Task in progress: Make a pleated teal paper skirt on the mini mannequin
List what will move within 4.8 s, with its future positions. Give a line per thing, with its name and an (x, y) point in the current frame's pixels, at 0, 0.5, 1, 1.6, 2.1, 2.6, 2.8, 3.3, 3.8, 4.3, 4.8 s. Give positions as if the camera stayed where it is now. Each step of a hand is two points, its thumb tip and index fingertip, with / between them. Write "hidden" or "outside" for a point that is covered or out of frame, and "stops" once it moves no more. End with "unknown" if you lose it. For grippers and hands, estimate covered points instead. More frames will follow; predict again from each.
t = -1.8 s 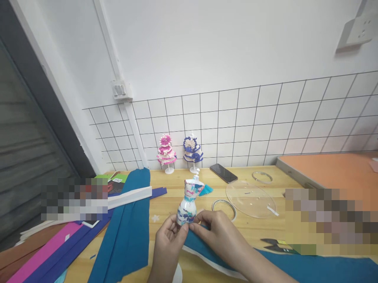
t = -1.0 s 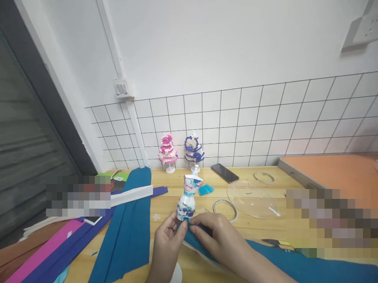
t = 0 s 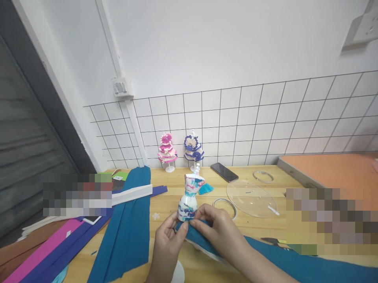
mini mannequin on white stand: (189, 200) (190, 200) (190, 199) (190, 199) (193, 202) (193, 203) (192, 203) (190, 205) (188, 204) (179, 199) (180, 201)
teal paper strip with white trim: (275, 259) (276, 257) (281, 259) (284, 258) (288, 262) (284, 262) (285, 260) (288, 261) (283, 259) (274, 260) (272, 259)
left hand: (190, 221)/(189, 210) (191, 221)/(189, 210) (196, 225)/(191, 210) (193, 223)/(188, 208) (185, 216)/(193, 211) unknown
right hand: (193, 221)/(196, 224) (192, 219)/(196, 223) (190, 218)/(198, 222) (192, 219)/(196, 220) (198, 204)/(192, 210) (196, 207)/(195, 217) (196, 208)/(192, 218) (196, 209)/(198, 222) (200, 205)/(187, 216) (192, 227)/(193, 230) (190, 227)/(186, 233)

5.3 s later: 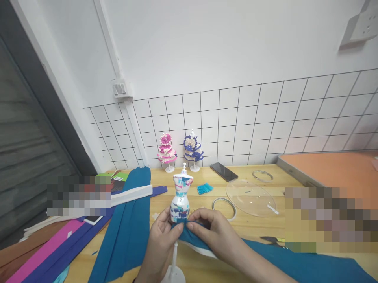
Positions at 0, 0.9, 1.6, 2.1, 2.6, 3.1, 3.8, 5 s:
teal paper strip with white trim: (269, 257) (271, 262) (274, 264) (271, 261) (271, 260) stops
left hand: (183, 222)/(179, 202) (185, 221)/(182, 203) (186, 221)/(182, 203) (184, 219)/(181, 202) (185, 222)/(180, 201) (185, 222)/(181, 202) (186, 222)/(182, 202) (188, 222)/(186, 205)
right hand: (188, 224)/(186, 227) (188, 246)/(187, 229) (189, 246)/(189, 228) (188, 221)/(191, 234) (188, 227)/(187, 229) (186, 227)/(184, 232) (187, 223)/(189, 227) (189, 220)/(195, 220)

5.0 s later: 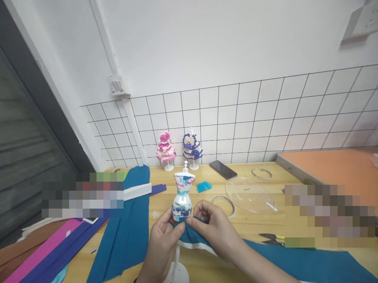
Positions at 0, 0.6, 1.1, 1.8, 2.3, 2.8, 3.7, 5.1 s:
mini mannequin on white stand: (182, 200) (186, 199) (189, 195) (191, 194) (191, 193) (192, 193) (196, 190) (199, 186)
teal paper strip with white trim: (269, 255) (272, 259) (271, 259) (274, 259) (273, 258) (274, 258) (271, 258) (276, 258)
left hand: (186, 220)/(185, 203) (174, 211)/(167, 195) (177, 218)/(170, 202) (177, 227)/(187, 231) (180, 230)/(190, 236) (180, 232)/(190, 239) (180, 211)/(169, 202) (185, 216)/(173, 200)
right hand: (187, 218)/(193, 218) (188, 219)/(189, 195) (192, 213)/(194, 188) (192, 210)/(196, 188) (193, 207)/(197, 188) (192, 207)/(197, 189) (194, 206)/(201, 188) (198, 200)/(203, 182)

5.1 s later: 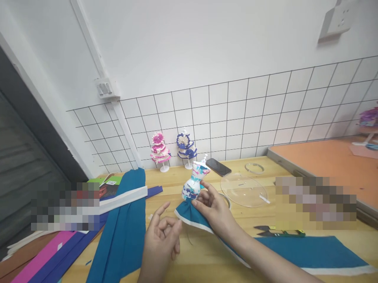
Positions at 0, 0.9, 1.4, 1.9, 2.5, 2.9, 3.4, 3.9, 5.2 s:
mini mannequin on white stand: (193, 186) (180, 202) (181, 201) (176, 199) (177, 200) (177, 200) (178, 200) (175, 198) (178, 201)
left hand: (180, 217)/(168, 202) (181, 217)/(172, 204) (180, 217)/(173, 202) (176, 218)/(167, 201) (178, 218)/(168, 202) (179, 219)/(169, 203) (179, 219)/(169, 203) (170, 213)/(167, 201) (175, 217)/(169, 202)
right hand: (193, 200)/(198, 182) (186, 223)/(188, 185) (192, 223)/(187, 187) (187, 226)/(185, 227) (186, 220)/(184, 224) stops

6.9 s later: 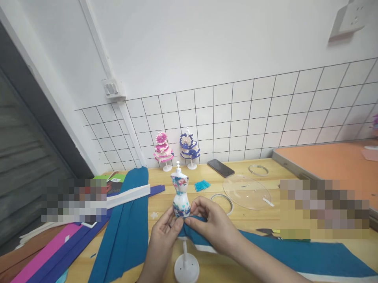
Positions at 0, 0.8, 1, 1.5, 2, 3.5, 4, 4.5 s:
left hand: (182, 215)/(180, 201) (184, 216)/(173, 198) (183, 215)/(172, 198) (180, 215)/(169, 196) (179, 216)/(174, 197) (183, 219)/(178, 199) stops
right hand: (186, 218)/(191, 215) (189, 218)/(190, 216) (189, 218)/(191, 217) (190, 223)/(192, 223) (193, 223)/(194, 226) (190, 235)/(196, 236) (193, 231)/(194, 231) (191, 221)/(190, 230)

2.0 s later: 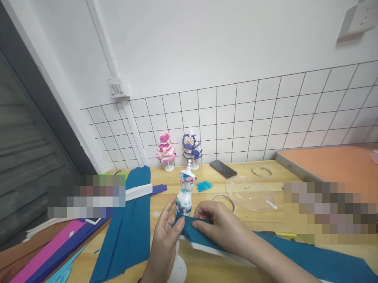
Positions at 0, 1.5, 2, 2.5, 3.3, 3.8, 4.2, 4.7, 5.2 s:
left hand: (182, 215)/(176, 196) (185, 218)/(180, 199) (187, 221)/(181, 200) (185, 219)/(180, 199) (186, 219)/(180, 200) (186, 219)/(179, 199) (186, 219)/(179, 199) (184, 217)/(179, 200) (182, 213)/(180, 205)
right hand: (195, 223)/(196, 226) (193, 234)/(199, 236) (195, 230)/(197, 231) (194, 220)/(192, 230) (191, 220)/(192, 223) (190, 219)/(192, 222) (192, 217)/(193, 222) (192, 218)/(193, 198) (193, 224)/(191, 198)

